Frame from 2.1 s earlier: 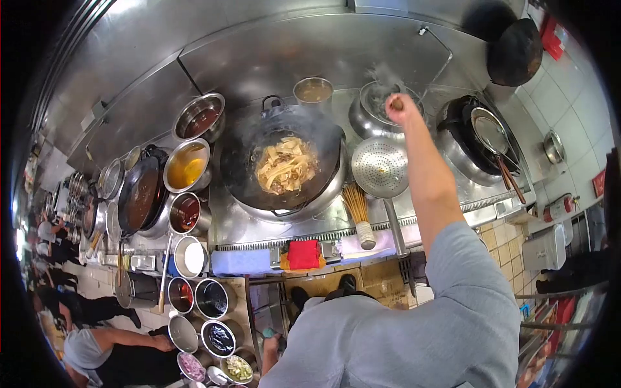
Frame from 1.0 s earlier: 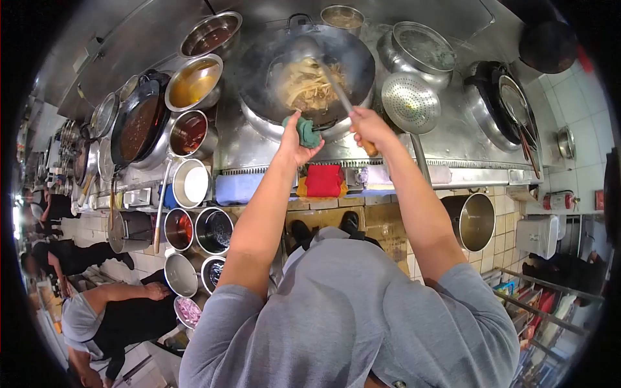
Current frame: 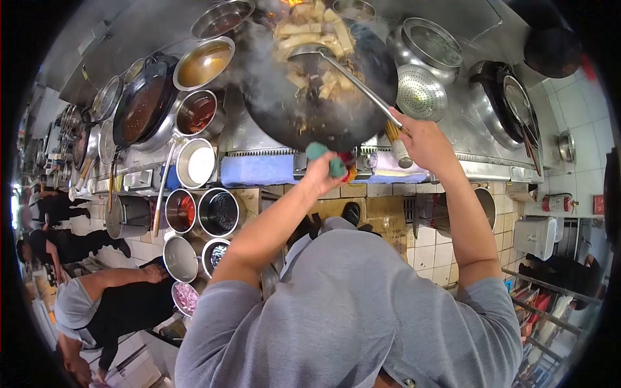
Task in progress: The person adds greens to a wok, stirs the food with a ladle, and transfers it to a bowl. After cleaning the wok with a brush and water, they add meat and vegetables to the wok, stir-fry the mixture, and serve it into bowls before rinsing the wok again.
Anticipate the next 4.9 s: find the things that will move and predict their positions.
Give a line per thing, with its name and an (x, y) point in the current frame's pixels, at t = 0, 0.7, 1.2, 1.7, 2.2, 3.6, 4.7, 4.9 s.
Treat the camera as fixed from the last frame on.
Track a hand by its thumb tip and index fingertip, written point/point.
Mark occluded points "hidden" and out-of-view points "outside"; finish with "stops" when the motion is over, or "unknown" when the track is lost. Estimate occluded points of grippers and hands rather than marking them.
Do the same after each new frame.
black two-handled wok: (318, 85) (315, 75) (322, 89) (320, 77) (315, 60) (319, 75) (321, 82) (321, 80)
long metal ladle with wooden grip: (355, 83) (361, 92) (392, 132) (380, 89) (377, 64) (375, 102) (367, 103) (382, 127)
green cloth: (326, 159) (327, 139) (327, 144) (325, 140) (315, 110) (324, 126) (327, 153) (325, 135)
stir-fried meat and vegetables: (315, 48) (316, 64) (321, 82) (317, 50) (317, 59) (316, 86) (319, 61) (319, 82)
left hand: (334, 153)/(335, 155) (335, 133)/(336, 135) (334, 128)/(339, 130) (332, 132)/(334, 132) (320, 92)/(323, 99) (332, 114)/(335, 119) (333, 146)/(334, 147) (332, 119)/(335, 121)
right hand: (405, 137)/(394, 113) (413, 137)/(400, 114) (478, 189)/(460, 157) (445, 149)/(432, 123) (396, 115)/(401, 99) (438, 155)/(426, 128) (420, 156)/(410, 129) (457, 186)/(443, 153)

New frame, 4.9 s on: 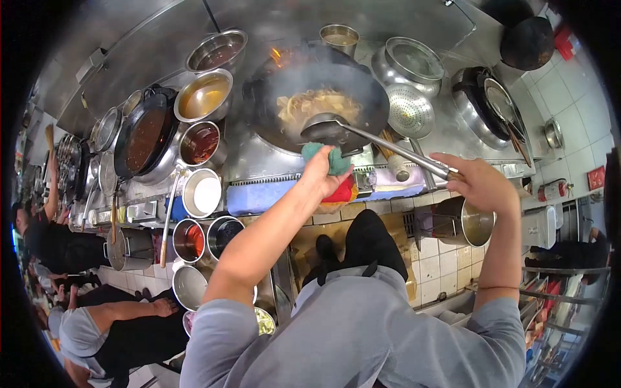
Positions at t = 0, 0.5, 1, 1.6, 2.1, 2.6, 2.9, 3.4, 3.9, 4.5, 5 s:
black two-handled wok: (319, 107) (320, 114) (324, 101) (326, 110) (417, 221) (478, 343) (509, 345) (531, 344) (521, 357) (514, 370) (517, 369)
long metal ladle with wooden grip: (381, 143) (360, 120) (393, 122) (366, 172) (446, 317) outside outside outside outside outside outside
green cloth: (328, 157) (331, 186) (329, 180) (324, 182) (350, 282) (441, 340) (479, 336) (513, 327) (500, 345) (501, 350) (506, 349)
stir-fried meat and vegetables: (316, 109) (316, 92) (319, 92) (326, 120) (417, 230) (476, 343) (506, 344) (525, 338) (513, 350) (498, 368) (466, 381)
left hand: (333, 142)/(336, 143) (340, 179)/(341, 180) (339, 176)/(333, 171) (335, 179)/(334, 179) (360, 279)/(357, 281) (443, 343)/(439, 345) (478, 341)/(477, 341) (511, 333)/(510, 333) (498, 351)/(499, 349) (500, 356)/(499, 354) (503, 356)/(504, 353)
right hand: (452, 185)/(436, 158) (416, 161)/(406, 139) (414, 143)/(413, 143) (379, 205)/(378, 203) (439, 335)/(438, 335) outside outside outside outside outside outside

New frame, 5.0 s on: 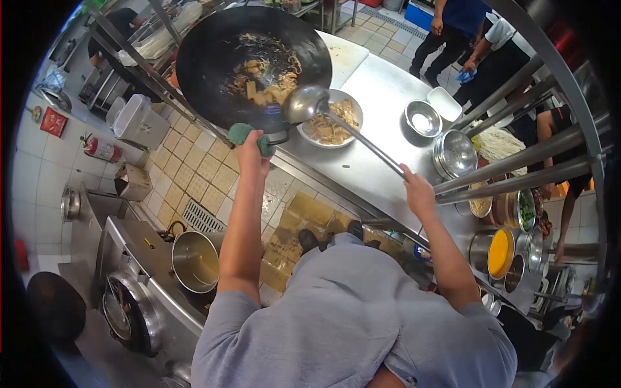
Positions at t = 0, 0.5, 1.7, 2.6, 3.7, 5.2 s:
black two-handled wok: (254, 71) (238, 70) (243, 62) (200, 231) outside outside
long metal ladle with wooden grip: (355, 135) (315, 79) (328, 136) (292, 167) outside outside
green cloth: (249, 139) (224, 144) (238, 135) (235, 307) outside (357, 379)
left hand: (260, 131)/(256, 133) (238, 140)/(231, 138) (251, 129)/(243, 129) (226, 297)/(234, 300) outside (352, 379)/(353, 377)
right hand: (406, 184)/(402, 166) (379, 130)/(375, 108) (363, 199)/(365, 180) (364, 230)/(348, 211) outside outside

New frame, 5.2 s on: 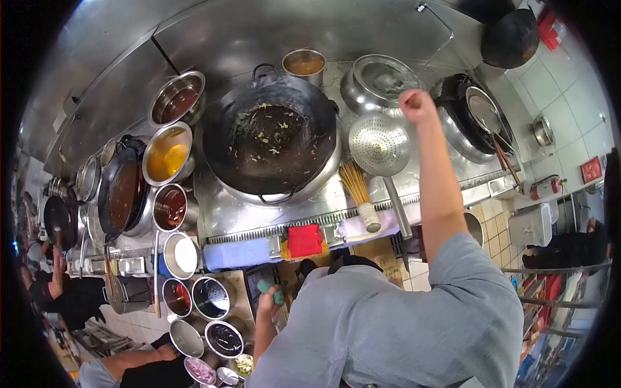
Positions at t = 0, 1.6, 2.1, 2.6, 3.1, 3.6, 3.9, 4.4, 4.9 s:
long metal ladle with wooden grip: (400, 92) (405, 97) (431, 126) (396, 172) (464, 215) (444, 203) (338, 186) stops
green cloth: (271, 290) (279, 318) hidden hidden hidden (282, 268) (264, 212) (266, 199) (262, 197)
bamboo wok brush: (359, 197) (359, 197) (359, 197) (359, 197) (359, 197) (359, 197) (358, 192) (323, 171) (243, 160)
left hand: (276, 288)/(277, 288) (283, 323)/(277, 321) (283, 293)/(278, 289) (305, 255)/(302, 250) (309, 249)/(307, 245) (288, 265)/(289, 265) (253, 196)/(270, 205) (273, 192)/(272, 191) (268, 191)/(268, 191)
right hand: (405, 91)/(405, 92) (397, 118)/(399, 117) (423, 111)/(427, 109) (392, 174)/(397, 181) (407, 238)/(420, 214) (421, 247)/(425, 229) (373, 220)/(382, 202) (355, 207)/(351, 183) (254, 171)/(255, 156)

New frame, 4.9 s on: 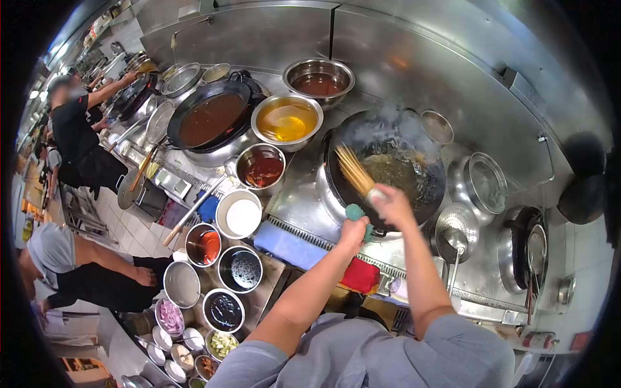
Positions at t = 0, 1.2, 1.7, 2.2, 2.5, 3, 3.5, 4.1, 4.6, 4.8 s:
black two-handled wok: (385, 170) (388, 170) (389, 172) (388, 171) (387, 171) (386, 170) (391, 171) (398, 181) (425, 178) (436, 190)
green cloth: (358, 219) (354, 216) (354, 215) (350, 213) (350, 213) (350, 213) (351, 212) (349, 217) (368, 189) (373, 216)
bamboo wok brush: (361, 178) (384, 162) (378, 169) (355, 170) (393, 153) (383, 160) (370, 167) (469, 192) (399, 218) (409, 190)
left hand: (367, 218)/(365, 218) (363, 218)/(361, 217) (365, 213)/(360, 214) (359, 216)/(356, 213) (360, 214)/(355, 211) (359, 213)/(356, 211) (361, 211)/(357, 209) (358, 219)/(352, 213) (373, 203)/(358, 188) (377, 224)/(366, 205)
right hand: (374, 197)/(379, 184) (397, 185)/(399, 179) (389, 188)/(391, 184) (367, 193)/(371, 181) (401, 172)/(403, 172) (395, 185)/(396, 179) (383, 188)/(382, 186) (475, 217)/(480, 208) (415, 251)/(419, 235) (413, 225)/(415, 215)

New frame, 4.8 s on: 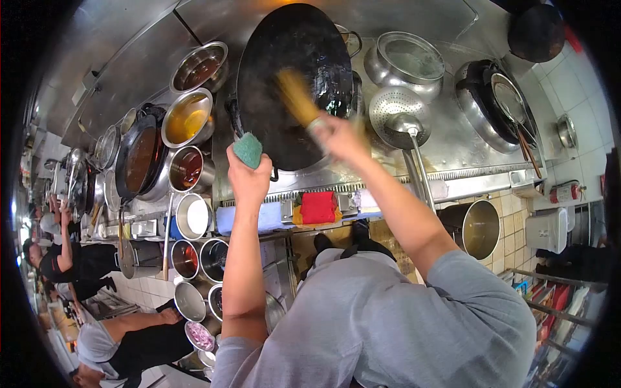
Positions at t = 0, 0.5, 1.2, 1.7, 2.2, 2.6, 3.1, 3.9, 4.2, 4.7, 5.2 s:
black two-handled wok: (294, 87) (270, 111) (272, 101) (273, 102) (273, 106) (275, 103) (271, 102) (272, 105) (274, 102) (275, 106) (292, 113)
green cloth: (247, 150) (234, 171) (272, 161) (272, 160) (324, 206) (313, 207) stops
bamboo wok brush: (303, 105) (379, 1) (309, 99) (333, 75) (316, 79) (333, 33) (312, 44) (334, 81) (263, 135) (405, 101) (381, 172)
left hand: (262, 155)/(244, 145) (245, 169)/(239, 164) (280, 153)/(280, 154) (280, 151)/(282, 154) (318, 215)/(313, 192) (302, 160)/(297, 155) (305, 161)/(301, 156) (305, 159)/(301, 154) (307, 160)/(302, 153) (307, 160)/(304, 155) (315, 177)/(310, 161)
right hand: (315, 133)/(318, 122) (398, 24)/(404, 12) (336, 107)/(336, 100) (356, 90)/(360, 82) (356, 99)/(347, 75) (345, 56)/(351, 52) (322, 65)/(328, 62) (358, 90)/(355, 81) (296, 138)/(292, 128) (417, 127)/(424, 107) (370, 222)/(376, 203)

